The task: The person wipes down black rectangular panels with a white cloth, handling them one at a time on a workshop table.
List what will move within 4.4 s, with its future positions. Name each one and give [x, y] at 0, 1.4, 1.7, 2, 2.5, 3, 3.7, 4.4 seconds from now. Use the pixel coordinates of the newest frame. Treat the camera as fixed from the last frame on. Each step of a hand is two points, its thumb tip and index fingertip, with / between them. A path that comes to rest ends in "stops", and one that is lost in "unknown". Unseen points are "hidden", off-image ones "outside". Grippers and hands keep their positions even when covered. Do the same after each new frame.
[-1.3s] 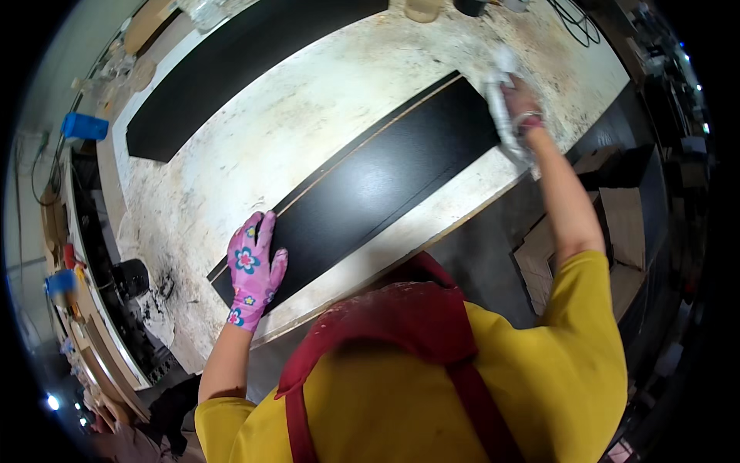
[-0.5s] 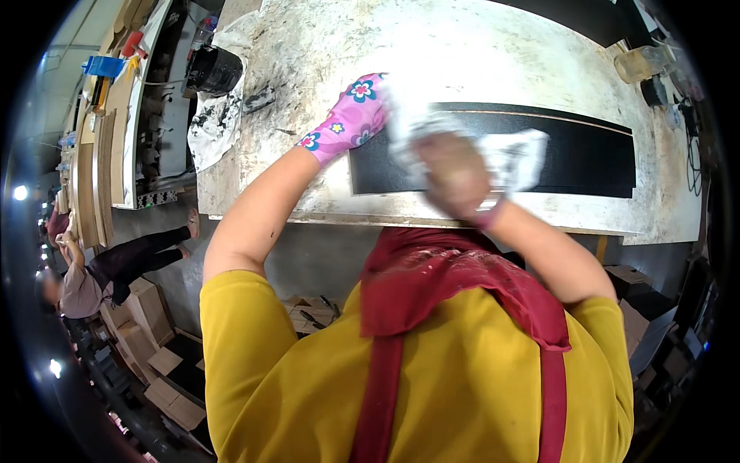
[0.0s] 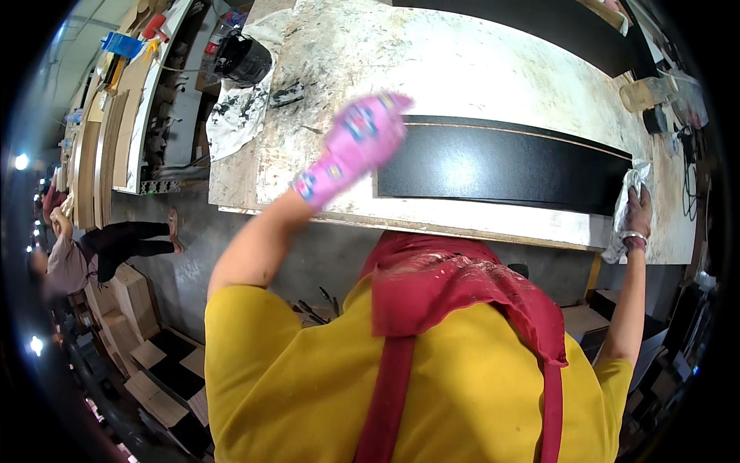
white cloth: [628, 203] [533, 236] [549, 214] [572, 209] [579, 155] [631, 285] [625, 229] [631, 129]
small stack of black panels: [509, 162] [502, 154] [486, 148] [498, 174] [497, 127] [513, 150] [513, 176] [507, 188]
left hand: [404, 127]/[413, 106] [424, 164]/[425, 145] [437, 225]/[428, 199] [509, 273]/[496, 259] [570, 208]/[565, 212] [364, 49]/[348, 41] [361, 141]/[348, 136] outside
right hand: [631, 189]/[637, 182] [547, 201]/[537, 193] [549, 181]/[535, 177] [567, 173]/[553, 171] [565, 135]/[555, 121] [637, 262]/[634, 254] [620, 190]/[623, 193] [635, 105]/[639, 97]

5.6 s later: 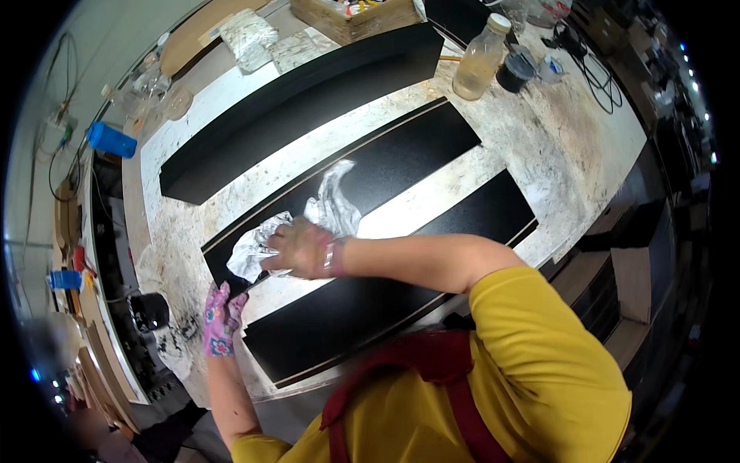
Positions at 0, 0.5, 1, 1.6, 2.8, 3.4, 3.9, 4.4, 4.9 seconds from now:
white cloth: [289, 231] [423, 129] [270, 247] [477, 134] [470, 146] [496, 155] [495, 160] [486, 163] [485, 165]
black rectangular panel with groove: [345, 182] [352, 203] stops
small dark scraper block: [187, 328] [187, 328] [187, 328] [179, 321] [200, 262] [261, 222] [332, 172] [443, 92] [375, 101]
left hand: [224, 288]/[223, 281] [230, 294]/[222, 282] [220, 275]/[230, 270] [168, 315]/[167, 307] [204, 270]/[196, 263] [260, 231]/[259, 215] [330, 179]/[325, 167] [441, 111]/[439, 106] [375, 110]/[363, 95]
right hand: [283, 255]/[274, 251] [409, 134]/[402, 113] [247, 256]/[239, 253] [475, 119]/[473, 105] [466, 131]/[464, 116] [485, 148]/[486, 129] [484, 151]/[484, 132] [478, 155]/[482, 141] [476, 151]/[478, 133]

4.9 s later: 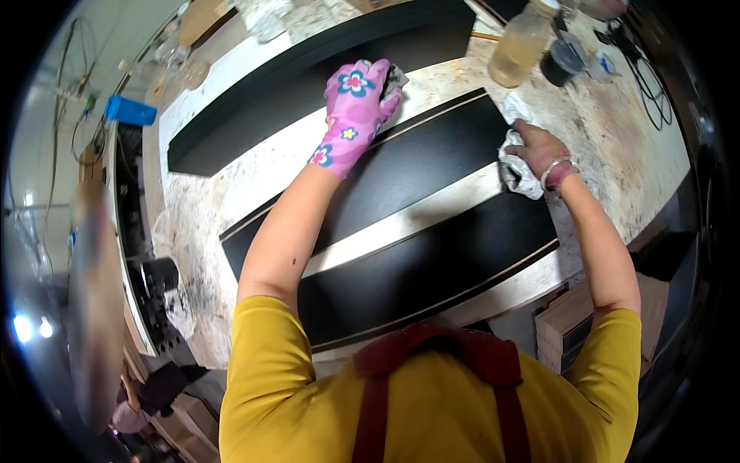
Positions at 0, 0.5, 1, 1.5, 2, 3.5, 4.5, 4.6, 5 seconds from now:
white cloth: [518, 166] [543, 148] [546, 147] [519, 128] [513, 119] [203, 290] [203, 276] [149, 235] [425, 272]
black rectangular panel with groove: [376, 179] [376, 179] [376, 179] [376, 179] [376, 179] [337, 227] [298, 233] [255, 209] [478, 91]
small dark scraper block: [394, 79] [213, 219] [193, 261] [180, 297] stops
left hand: [396, 89]/[384, 71] [233, 212]/[217, 204] [243, 288]/[236, 277] [238, 256]/[214, 231] [264, 255]/[245, 222] [149, 346]/[143, 324] [150, 328]/[144, 301] [118, 317]/[102, 283] [288, 205]/[234, 109]
right hand: [510, 148]/[516, 128] [529, 137]/[529, 114] [534, 135]/[535, 111] [516, 107]/[514, 81] [506, 107]/[502, 86] [218, 343]/[198, 326] [198, 310]/[171, 306] [182, 272]/[159, 266] unknown

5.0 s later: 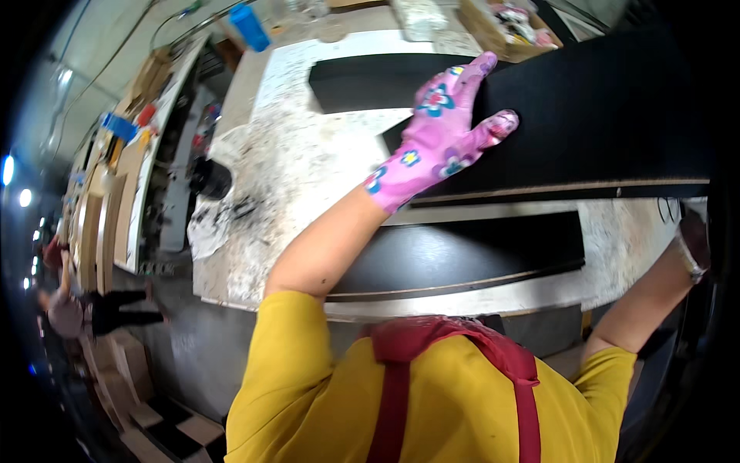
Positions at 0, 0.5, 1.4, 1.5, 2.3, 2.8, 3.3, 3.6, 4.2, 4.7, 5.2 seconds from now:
white cloth: [522, 221] [579, 292] [558, 184] [538, 160] [565, 190] [375, 165] [594, 207] [571, 183] [445, 163] [565, 189] [594, 281]
black rectangular panel with groove: [567, 127] [461, 266] [443, 271] [443, 271] [443, 271] [443, 271] [443, 271] [443, 271] [443, 271] [443, 271] hidden
black rectangular panel with hole: hidden hidden hidden hidden [431, 159] [451, 180] [445, 181] [442, 180] [449, 162] [429, 151] [477, 249]
large stack of black panels: [387, 81] [387, 81] [387, 81] [387, 81] [431, 107] [437, 111] stops
left hand: [509, 122]/[491, 66] [396, 241]/[387, 242] [318, 98]/[290, 88] [302, 91]/[276, 90] [305, 146]/[302, 151] [289, 171]/[293, 162] [293, 147]/[295, 148] [285, 148]/[287, 146] [286, 149]/[287, 147] [284, 125]/[285, 126] [274, 216]/[266, 204]
right hand: [668, 169]/[674, 146] [612, 288]/[609, 269] [562, 164]/[562, 145] [545, 134]/[553, 114] [582, 161]/[572, 152] [352, 195]/[336, 185] [593, 179]/[599, 169] [571, 201]/[567, 186] [439, 191]/[430, 178] [565, 161]/[559, 152] [598, 263]/[594, 241]

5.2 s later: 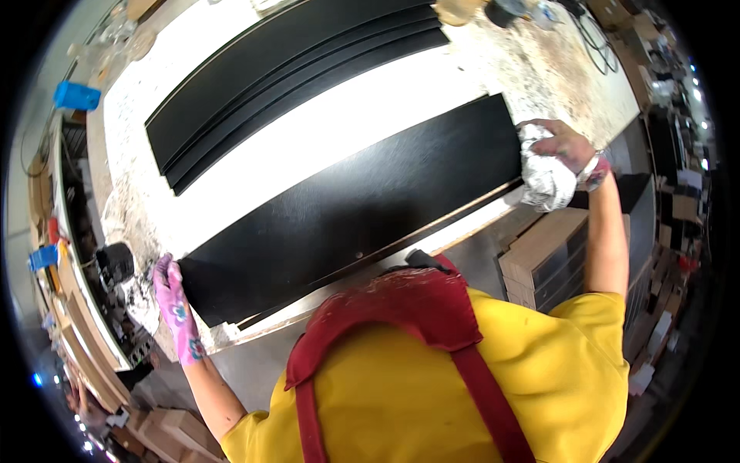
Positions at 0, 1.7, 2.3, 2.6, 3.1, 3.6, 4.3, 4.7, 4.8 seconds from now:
white cloth: [543, 174] [546, 131] outside [549, 51] [529, 111] [529, 107] [589, 175] [451, 163] [521, 127]
black rectangular panel with hole: [358, 214] [360, 192] stops
plastic bottle of yellowish liquid: [458, 9] [458, 9] [493, 26] [508, 34] [509, 39] [504, 52] [473, 15] stops
left hand: [170, 267]/[161, 257] [533, 75]/[516, 65] [469, 8]/outside [492, 46]/[515, 14] [497, 33]/[534, 45] [483, 48]/[518, 32] [465, 58]/[450, 9] [331, 205]/[319, 165] [335, 203]/[321, 165]
right hand: [543, 150]/[529, 125] [565, 127]/[537, 101] outside [555, 68]/[564, 50] [551, 118]/[538, 100] [557, 105]/[542, 85] [612, 177]/[603, 162] [470, 164]/[468, 140] [503, 140]/[504, 125]

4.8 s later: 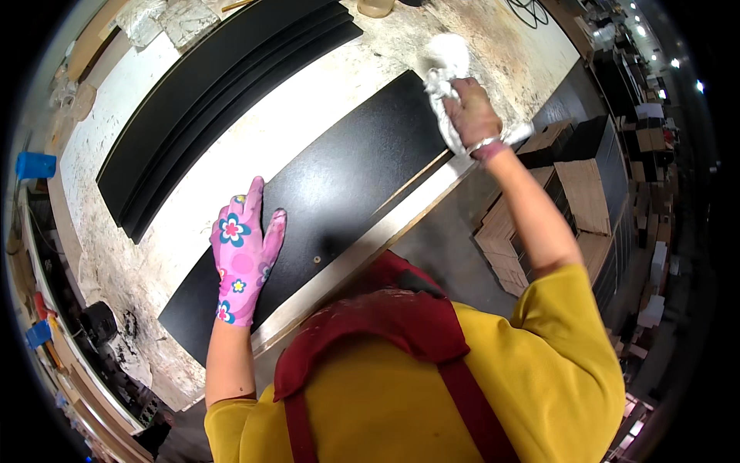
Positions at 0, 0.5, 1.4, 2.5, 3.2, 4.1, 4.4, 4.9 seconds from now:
white cloth: [449, 93] [366, 152] [459, 80] [254, 266] [423, 122] [219, 308] [251, 241] [273, 241]
small dark scraper block: [131, 326] [131, 326] [131, 326] [131, 326] [131, 326] [131, 326] [134, 317] [130, 221]
left hand: [276, 216]/[254, 181] [274, 214]/[254, 182] [270, 214]/[251, 181] [201, 260]/[195, 254] [191, 257]/[194, 251] [151, 287]/[147, 272] [141, 319]/[126, 302] [112, 254]/[103, 215]
right hand: [434, 111]/[431, 96] [387, 159]/[383, 152] [446, 92]/[442, 83] [275, 268]/[253, 268] [400, 111]/[392, 90] [225, 328]/[199, 326] [251, 265]/[224, 248] [237, 253]/[228, 187]

